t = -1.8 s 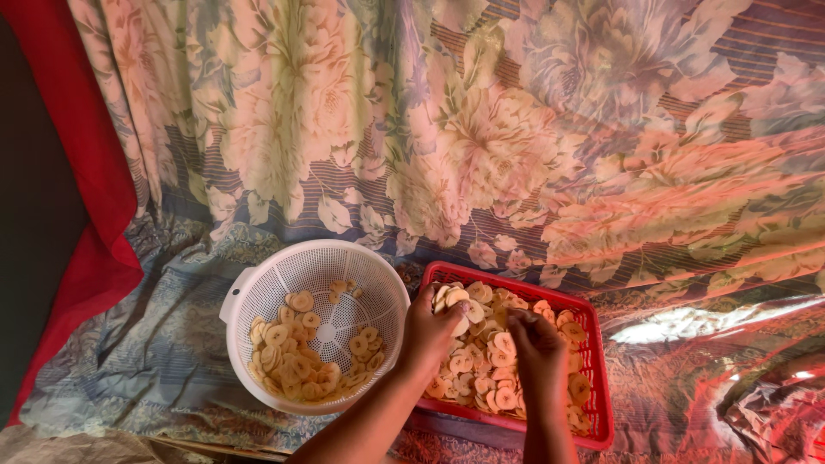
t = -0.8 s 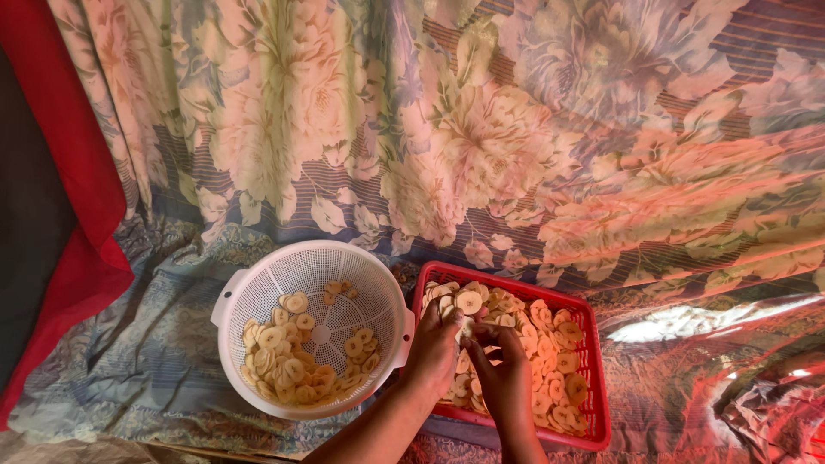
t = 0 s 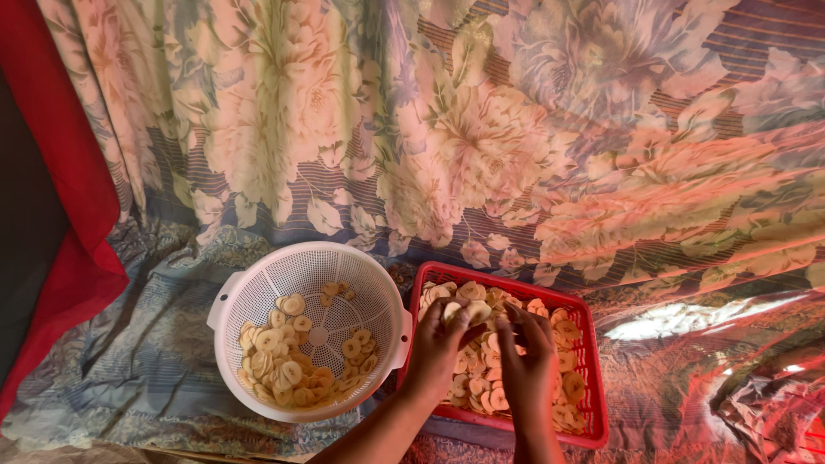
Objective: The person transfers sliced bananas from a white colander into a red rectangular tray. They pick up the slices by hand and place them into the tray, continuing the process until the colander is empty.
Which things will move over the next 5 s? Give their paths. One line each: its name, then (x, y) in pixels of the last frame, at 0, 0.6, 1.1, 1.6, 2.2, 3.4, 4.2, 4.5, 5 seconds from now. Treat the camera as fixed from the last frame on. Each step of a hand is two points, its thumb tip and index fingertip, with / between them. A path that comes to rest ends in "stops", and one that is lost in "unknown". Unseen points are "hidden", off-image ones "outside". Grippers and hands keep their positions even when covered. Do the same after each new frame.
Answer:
handful of banana slices: (467, 312) (464, 312) (464, 330) (455, 310) (458, 324) (466, 344) (475, 322) (481, 326) (500, 331)
left hand: (464, 312)/(470, 309) (460, 311)/(465, 308) (480, 334)/(480, 323) (463, 312)/(463, 307) (452, 305)/(471, 307) (468, 319)/(482, 330) (475, 322)/(480, 314) (478, 324)/(482, 319) (487, 329)/(491, 329)
right hand: (501, 322)/(509, 308) (500, 332)/(499, 309) (489, 320)/(487, 312) (527, 322)/(523, 310) (533, 327)/(536, 321) (518, 331)/(517, 318) (481, 349)/(489, 326) (481, 351)/(496, 323) (515, 342)/(514, 329)

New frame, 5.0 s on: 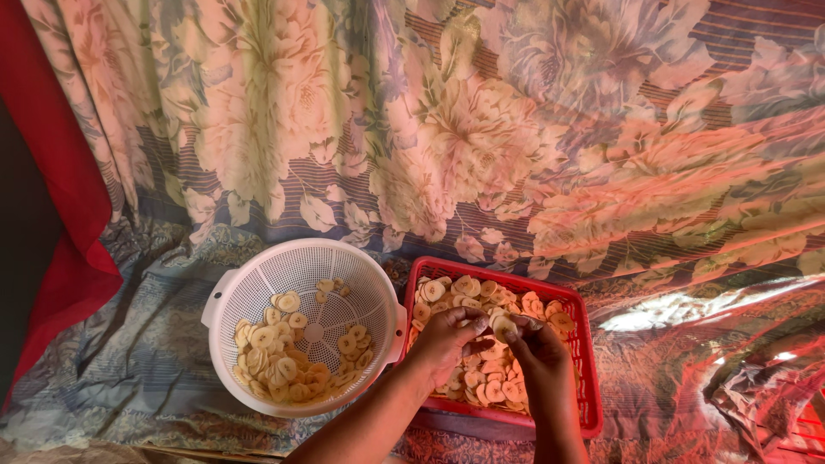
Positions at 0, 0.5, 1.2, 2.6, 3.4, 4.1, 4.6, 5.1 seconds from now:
handful of banana slices: (495, 324) (490, 321) (480, 331) hidden hidden hidden hidden hidden
handful of banana slices: hidden hidden hidden hidden (437, 320) (454, 316) (465, 313) (467, 314)
left hand: (482, 321)/(486, 322) (481, 319)/(488, 321) (479, 312)/(488, 296) (292, 315)/(300, 290) (435, 322)/(450, 300) (439, 319)/(456, 300) (457, 330)/(465, 300) (459, 332)/(467, 294)
right hand: (510, 334)/(509, 321) (547, 335)/(542, 325) (527, 331)/(523, 323) (543, 330)/(538, 325) (445, 332)/(445, 313) (515, 312)/(514, 302) (462, 323)/(472, 312) (470, 326)/(478, 314)

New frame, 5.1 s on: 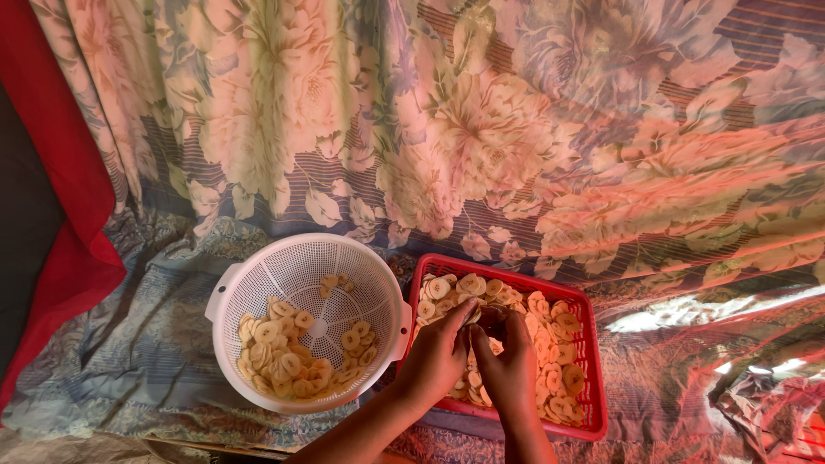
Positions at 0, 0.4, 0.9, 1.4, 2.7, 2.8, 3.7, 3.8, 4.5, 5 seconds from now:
handful of banana slices: (474, 316) (481, 319) (484, 318) (483, 319) (485, 334) (480, 333) hidden hidden hidden hidden
handful of banana slices: hidden hidden hidden hidden hidden hidden hidden hidden (313, 321) (341, 298)
left hand: (465, 334)/(474, 296) (470, 338)/(479, 302) (470, 321)/(481, 301) (480, 327)/(487, 309) (476, 337)/(489, 316) (474, 335)/(482, 315) (311, 322)/(295, 295) (310, 329)/(295, 303) (302, 336)/(306, 318) (341, 281)/(354, 286)
right hand: (477, 328)/(485, 316) (489, 330)/(493, 316) (499, 341)/(503, 321) (497, 339)/(500, 321) (527, 342)/(524, 336) (549, 339)/(548, 328) (562, 330)/(555, 327) (556, 331)/(548, 326) (560, 331)/(551, 327) (497, 326)/(491, 320)

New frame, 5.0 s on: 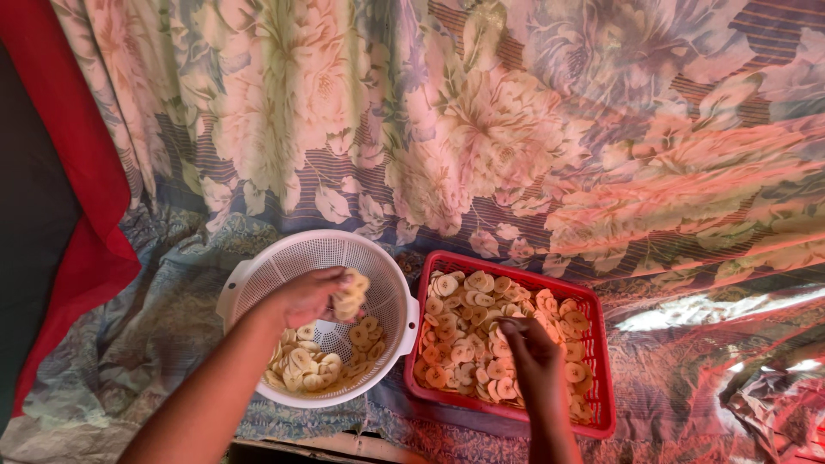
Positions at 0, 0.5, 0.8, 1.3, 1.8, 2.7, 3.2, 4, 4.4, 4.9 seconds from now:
handful of banana slices: (349, 295) (434, 351) (448, 355) (476, 351) (481, 339) (482, 341) (479, 346) (491, 348) (489, 339) (483, 339)
left hand: (349, 278)/(362, 283) (436, 323)/(452, 331) (449, 321)/(469, 329) (470, 335)/(495, 319) (469, 339)/(488, 302) (473, 335)/(487, 307) (479, 329)/(491, 322) (501, 333)/(507, 326) (478, 337)/(490, 298) (481, 357)/(497, 304)
right hand: (506, 326)/(500, 319) (453, 346)/(453, 322) (463, 347)/(463, 322) (513, 316)/(506, 297) (482, 356)/(486, 324) (531, 332)/(533, 307) (502, 343)/(508, 323) (517, 337)/(519, 323) (514, 347)/(516, 328) (493, 351)/(491, 327)

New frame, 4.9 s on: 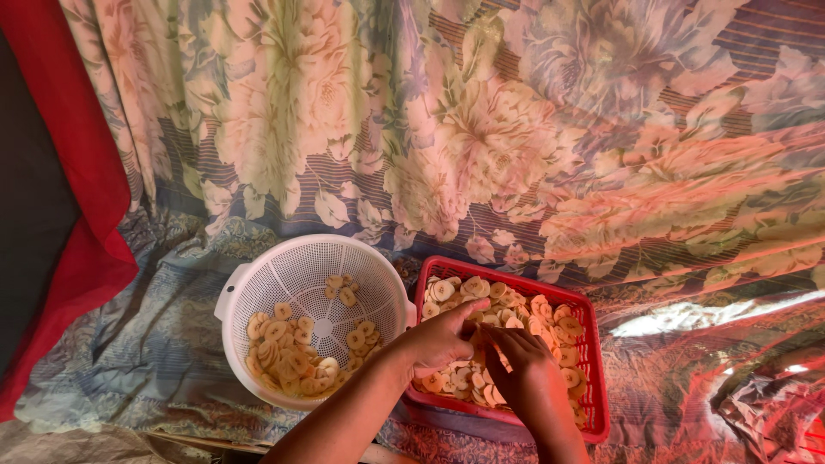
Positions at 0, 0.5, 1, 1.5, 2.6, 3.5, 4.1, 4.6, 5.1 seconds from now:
handful of banana slices: (477, 338) (481, 333) (482, 324) (483, 323) (488, 329) (500, 321) hidden hidden hidden
left hand: (475, 355)/(490, 304) (468, 331)/(480, 294) (469, 330)/(484, 289) (472, 325)/(479, 292) (484, 332)/(492, 298) (499, 325)/(492, 296) (373, 338)/(368, 319) (386, 323)/(389, 335) (384, 333)/(385, 328)
right hand: (487, 349)/(486, 325) (542, 325)/(542, 310) (488, 337)/(487, 322) (534, 323)/(538, 310) (525, 323)/(522, 315) (522, 327)/(522, 314) (571, 322)/(565, 318) (557, 321)/(553, 315) (554, 320)/(549, 312)

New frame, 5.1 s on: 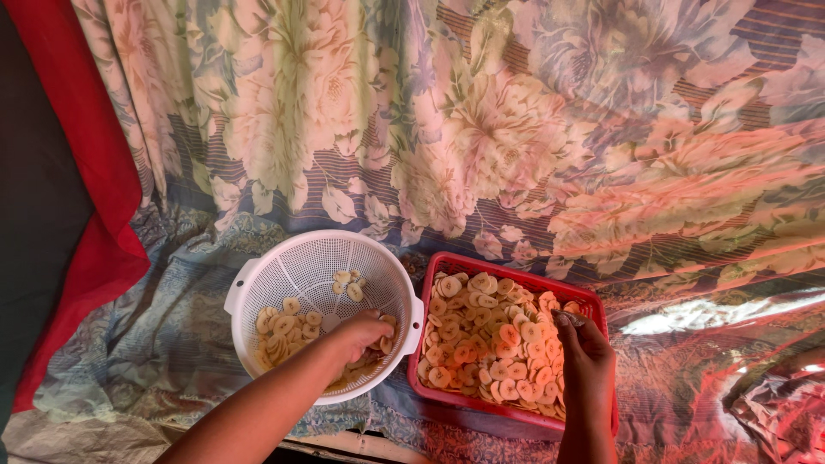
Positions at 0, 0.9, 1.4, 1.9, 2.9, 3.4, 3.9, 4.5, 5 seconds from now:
handful of banana slices: (384, 335) (461, 307) (476, 313) (481, 313) (489, 316) (482, 324) (489, 325) (484, 310) (487, 318)
left hand: (391, 330)/(392, 326) (456, 307)/(465, 295) (470, 310)/(480, 296) (482, 322)/(487, 299) (497, 327)/(499, 309) (476, 308)/(493, 299) (486, 320)/(498, 304) (479, 316)/(489, 284) (494, 329)/(503, 301)
right hand: (563, 321)/(558, 313) (465, 338)/(472, 307) (544, 321)/(546, 311) (515, 330)/(514, 316) (529, 333)/(526, 323) (532, 326)/(535, 318) (512, 336)/(516, 324) (494, 341)/(497, 333) (525, 330)/(522, 322)

